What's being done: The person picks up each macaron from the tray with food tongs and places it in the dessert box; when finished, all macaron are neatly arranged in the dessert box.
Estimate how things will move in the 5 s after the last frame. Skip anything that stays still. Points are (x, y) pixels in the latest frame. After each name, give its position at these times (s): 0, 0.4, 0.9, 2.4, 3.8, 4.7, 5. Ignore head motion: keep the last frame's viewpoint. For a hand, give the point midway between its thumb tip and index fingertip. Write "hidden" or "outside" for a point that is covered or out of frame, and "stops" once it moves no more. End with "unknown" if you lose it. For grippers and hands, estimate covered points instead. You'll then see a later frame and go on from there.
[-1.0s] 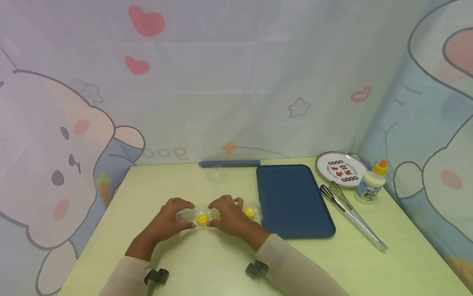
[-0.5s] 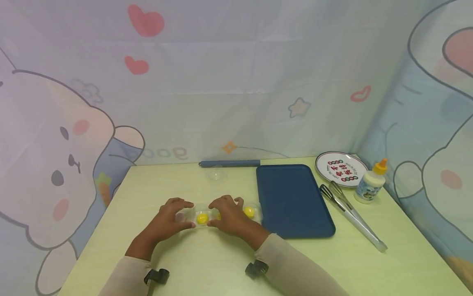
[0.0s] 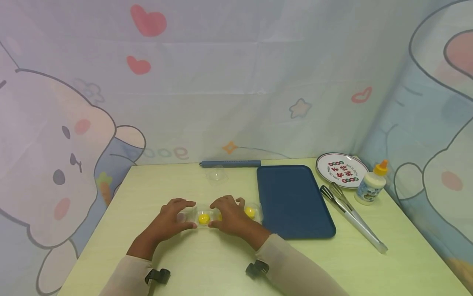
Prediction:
left hand: (198, 211) (198, 211) (199, 211) (199, 210) (208, 186) (214, 181) (211, 181)
right hand: (210, 212) (210, 212) (211, 213) (211, 213) (221, 185) (221, 180) (226, 180)

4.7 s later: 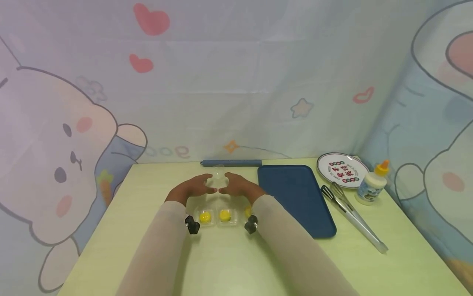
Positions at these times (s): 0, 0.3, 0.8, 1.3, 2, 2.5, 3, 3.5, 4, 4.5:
clear plastic dome lid: (217, 175) (217, 175) (218, 174) (217, 179) (213, 191) (211, 193) (205, 193) (200, 194) (191, 198) (182, 205)
left hand: (215, 180) (212, 180) (211, 176) (210, 178) (205, 183) (201, 191) (198, 190) (193, 192) (186, 194) (178, 201)
right hand: (222, 179) (226, 179) (228, 181) (224, 185) (223, 186) (218, 186) (212, 185) (207, 188) (199, 194) (190, 203)

